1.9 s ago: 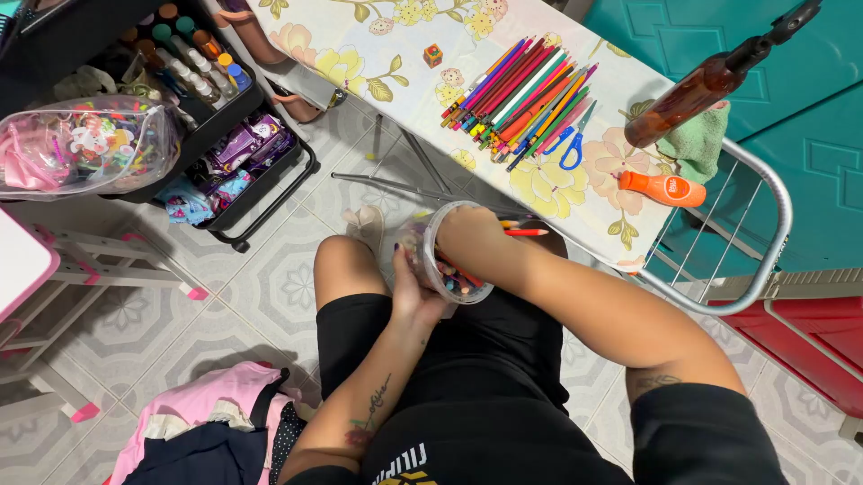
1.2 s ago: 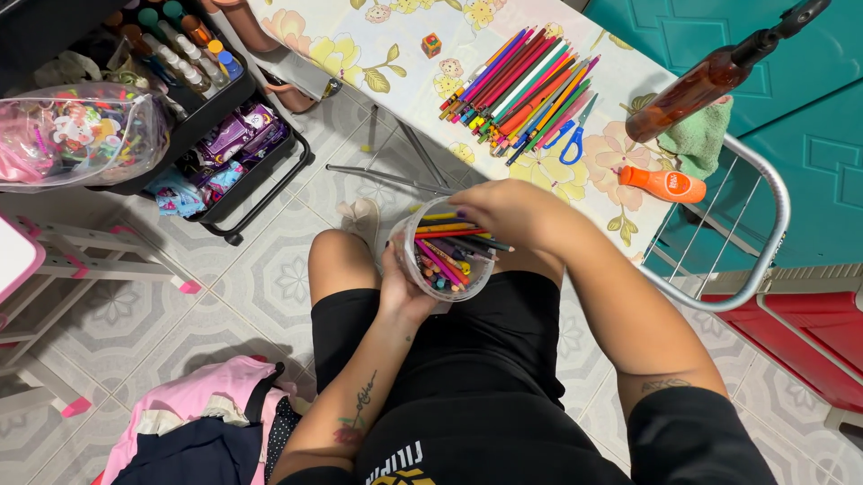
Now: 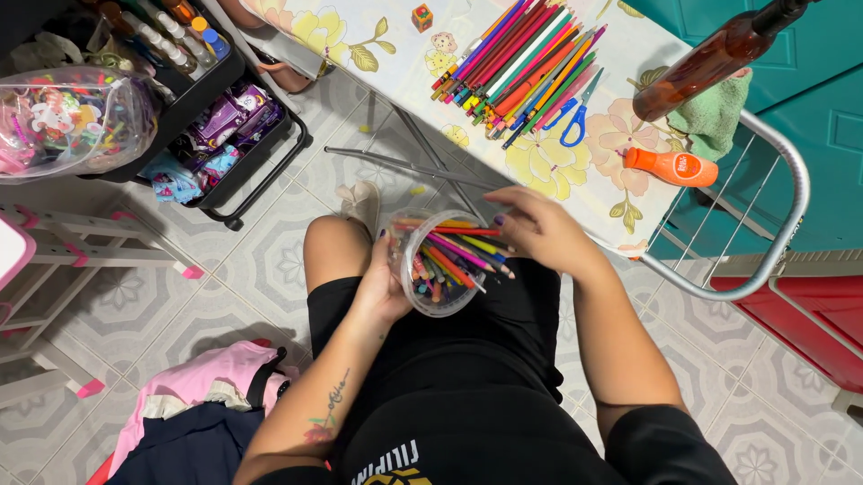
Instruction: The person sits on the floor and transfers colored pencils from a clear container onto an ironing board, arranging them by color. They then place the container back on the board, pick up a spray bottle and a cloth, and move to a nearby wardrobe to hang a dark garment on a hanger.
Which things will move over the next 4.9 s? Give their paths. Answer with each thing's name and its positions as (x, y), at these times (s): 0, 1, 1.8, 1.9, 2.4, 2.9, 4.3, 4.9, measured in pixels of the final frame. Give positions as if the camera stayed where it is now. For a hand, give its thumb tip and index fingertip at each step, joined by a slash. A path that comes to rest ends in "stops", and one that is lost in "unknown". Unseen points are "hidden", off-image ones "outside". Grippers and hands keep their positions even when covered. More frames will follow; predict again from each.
clear plastic container: (436, 260) (440, 245) (423, 243) (420, 242) (426, 227) (432, 225) (432, 223) (438, 231)
left hand: (385, 236)/(424, 234) (379, 238)/(435, 228) (369, 232)/(420, 218) (365, 233)/(410, 213) (386, 242)/(425, 231) (384, 234)/(424, 217) (388, 227)/(429, 228) (394, 233)/(432, 225)
right hand: (504, 225)/(491, 201) (481, 257)/(468, 235) (470, 270)/(481, 234) (478, 269)/(481, 235) (409, 247)/(415, 195) (413, 276)/(407, 227) (425, 248)/(418, 220) (421, 248)/(412, 227)

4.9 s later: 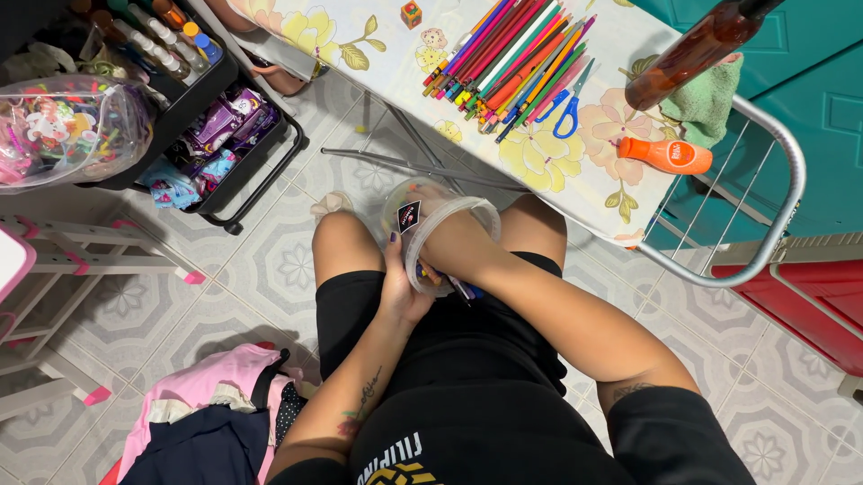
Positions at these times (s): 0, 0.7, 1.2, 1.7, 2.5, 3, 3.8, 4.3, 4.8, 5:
clear plastic container: (434, 229) (430, 228) (430, 230) (425, 230) (406, 216) (402, 225) (399, 230) (401, 237) (414, 235) (423, 239)
small bunch of pink, green and purple pencils: hidden hidden hidden hidden (555, 100) (547, 91) (560, 91) (577, 138) (641, 118) (622, 129)
left hand: (391, 232)/(429, 224) (386, 230)/(427, 218) (387, 229)/(429, 219) (383, 228)/(424, 219) (357, 207)/(387, 211) (342, 217)/(368, 231) (346, 223)/(372, 237) (346, 222)/(389, 204) (360, 221)/(400, 212) (373, 218)/(414, 205)
right hand: (418, 246)/(408, 226) (424, 257)/(404, 234) (439, 246)/(419, 223) (421, 236)/(414, 205) (566, 108)/(563, 99) (542, 64)/(553, 81) (548, 87)/(582, 72) (574, 140)/(558, 108) (617, 121)/(672, 92) (594, 138)/(641, 107)

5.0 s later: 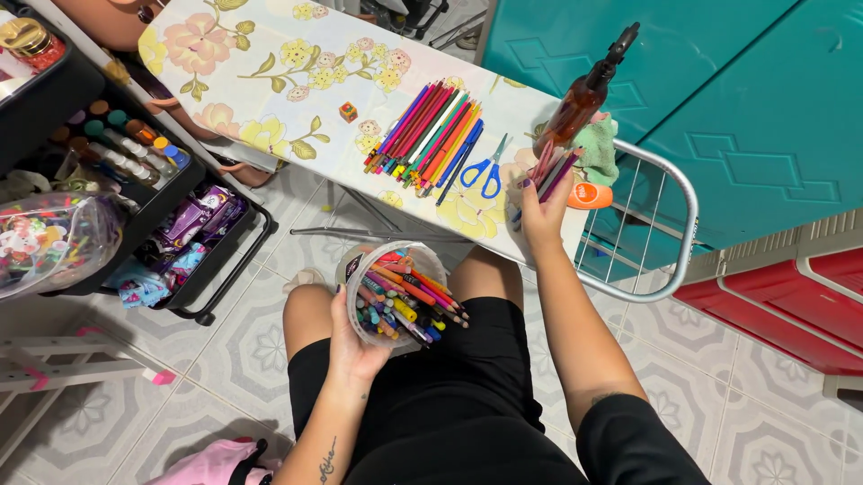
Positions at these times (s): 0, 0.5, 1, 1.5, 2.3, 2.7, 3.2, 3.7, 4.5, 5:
clear plastic container: (392, 294) (397, 291) (398, 293) (396, 292) (414, 308) (405, 311) (398, 303) (374, 279) (382, 287) (410, 296)
small bunch of pink, green and purple pencils: (549, 175) (560, 192) (568, 210) (577, 236) (412, 318) (391, 323) (378, 318) (354, 294) (363, 302) (392, 305)
bunch of orange, yellow and blue pencils: (453, 148) (453, 148) (453, 148) (453, 148) (453, 148) (453, 148) (453, 148) (466, 151) (497, 136) (454, 210)
left hand: (343, 282)/(381, 264) (346, 283)/(382, 273) (347, 285)/(385, 271) (343, 285)/(386, 271) (374, 292)/(411, 314) (364, 294)/(401, 299) (359, 289)/(402, 280) (325, 279)/(365, 263) (332, 291)/(371, 274) (373, 284)/(416, 274)
right hand: (528, 185)/(559, 156) (530, 192)/(540, 184) (535, 205)/(543, 202) (545, 218)/(544, 213) (432, 313)/(384, 311) (404, 308)/(378, 305) (432, 231)/(416, 229) (457, 144)/(502, 121) (487, 130)/(530, 104) (444, 209)/(448, 193)

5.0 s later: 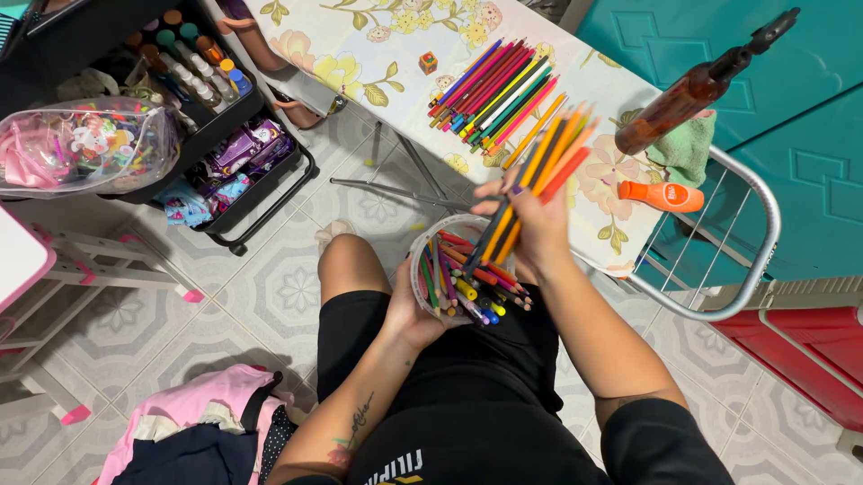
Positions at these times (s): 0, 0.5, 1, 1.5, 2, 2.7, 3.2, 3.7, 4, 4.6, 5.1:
clear plastic container: (454, 269) (456, 277) (454, 280) (449, 274) (440, 272) (430, 270) (444, 279) (442, 283) (440, 282) (432, 263) (413, 253)
bunch of orange, yellow and blue pencils: (531, 189) (508, 224) (480, 273) (460, 277) (459, 279) (442, 287) (453, 295) hidden hidden hidden hidden
left hand: (419, 250)/(464, 248) (419, 257)/(464, 259) (414, 259)/(464, 262) (406, 262)/(455, 262) (395, 261)/(426, 254) (385, 252)/(433, 244) (401, 258)/(447, 261) (401, 267)/(444, 265) (396, 260)/(443, 260) (404, 244)/(436, 242) (382, 241)/(415, 237)
right hand: (513, 186)/(519, 170) (480, 241)/(493, 218) (488, 281)/(460, 265) (477, 267)/(450, 246) (488, 295)/(462, 258) (531, 312)/(482, 258) (482, 312)/(476, 288) (464, 334)/(432, 312) (492, 344)/(470, 297) (542, 186)/(535, 184) (524, 116)/(538, 121)

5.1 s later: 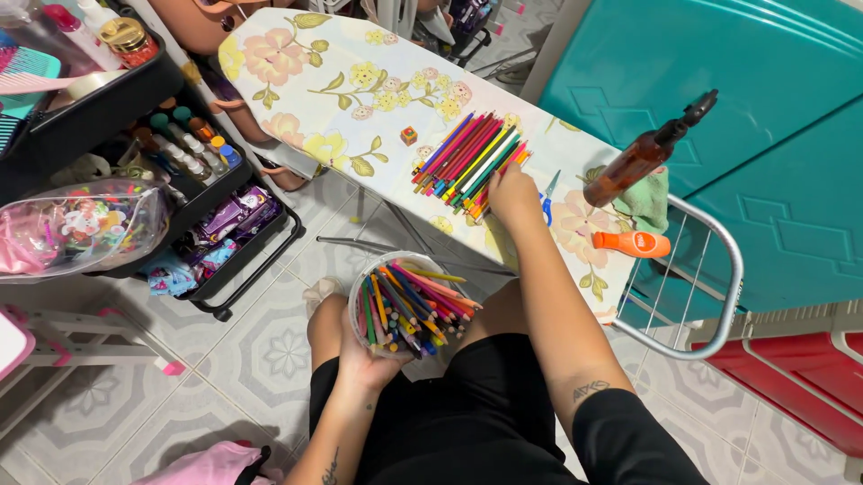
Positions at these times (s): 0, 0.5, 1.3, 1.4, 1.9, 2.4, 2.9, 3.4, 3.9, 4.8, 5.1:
clear plastic container: (398, 303) (402, 303) (403, 306) (407, 305) (409, 305) (406, 307) (411, 310) stops
bunch of green, white, orange and purple pencils: (494, 176) (492, 178) (487, 175) (487, 176) (493, 177) (509, 175) (501, 190) (506, 198) (509, 189) stops
left hand: (368, 293)/(400, 288) (371, 293)/(407, 288) (368, 294)/(408, 289) (372, 294)/(411, 287) (377, 292)/(416, 288) (372, 293)/(409, 287) (376, 296)/(415, 293) (382, 295)/(423, 293) stops
right hand: (495, 172)/(508, 176) (479, 172)/(516, 154) (475, 168)/(533, 141) (474, 167)/(533, 139) (478, 177)/(529, 132) (492, 178)/(534, 132) (503, 158)/(519, 155) (494, 188)/(484, 191) (518, 137)/(523, 125) (501, 164)/(534, 162) (482, 181)/(532, 150)

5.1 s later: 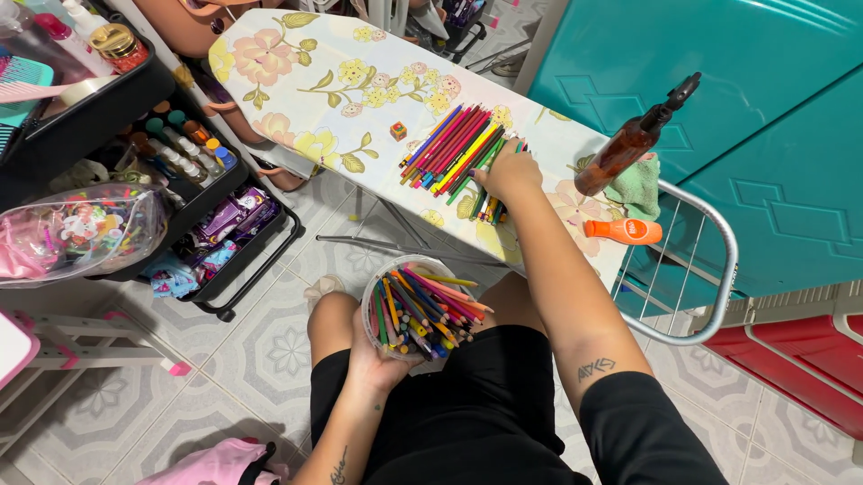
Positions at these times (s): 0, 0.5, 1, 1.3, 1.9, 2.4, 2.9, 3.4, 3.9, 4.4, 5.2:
clear plastic container: (410, 307) (407, 312) (423, 316) (438, 331) (438, 338) (441, 328) (431, 334) (435, 342) (441, 341) (454, 342) (465, 357)
bunch of green, white, orange and purple pencils: (496, 186) (506, 178) (532, 188) (538, 256) (445, 333) (456, 316) (458, 320) (463, 331) (473, 352) hidden hidden
left hand: (379, 292)/(415, 285) (375, 297)/(411, 290) (380, 303)/(424, 299) (394, 311)/(440, 311) (412, 314)/(453, 322) (403, 308)/(443, 309) (397, 308)/(437, 309) (399, 319)/(440, 326) (398, 319)/(440, 326) (394, 323)/(400, 305) (418, 383)/(428, 380)
right hand: (472, 176)/(521, 144) (501, 180)/(534, 132) (524, 196)/(517, 162) (511, 284)/(516, 257) (462, 339)/(428, 350) (472, 321)/(419, 305) (533, 366)/(446, 328) (514, 273)/(446, 269) (476, 329)/(463, 305) (486, 318)/(473, 303) (494, 343)/(472, 315)

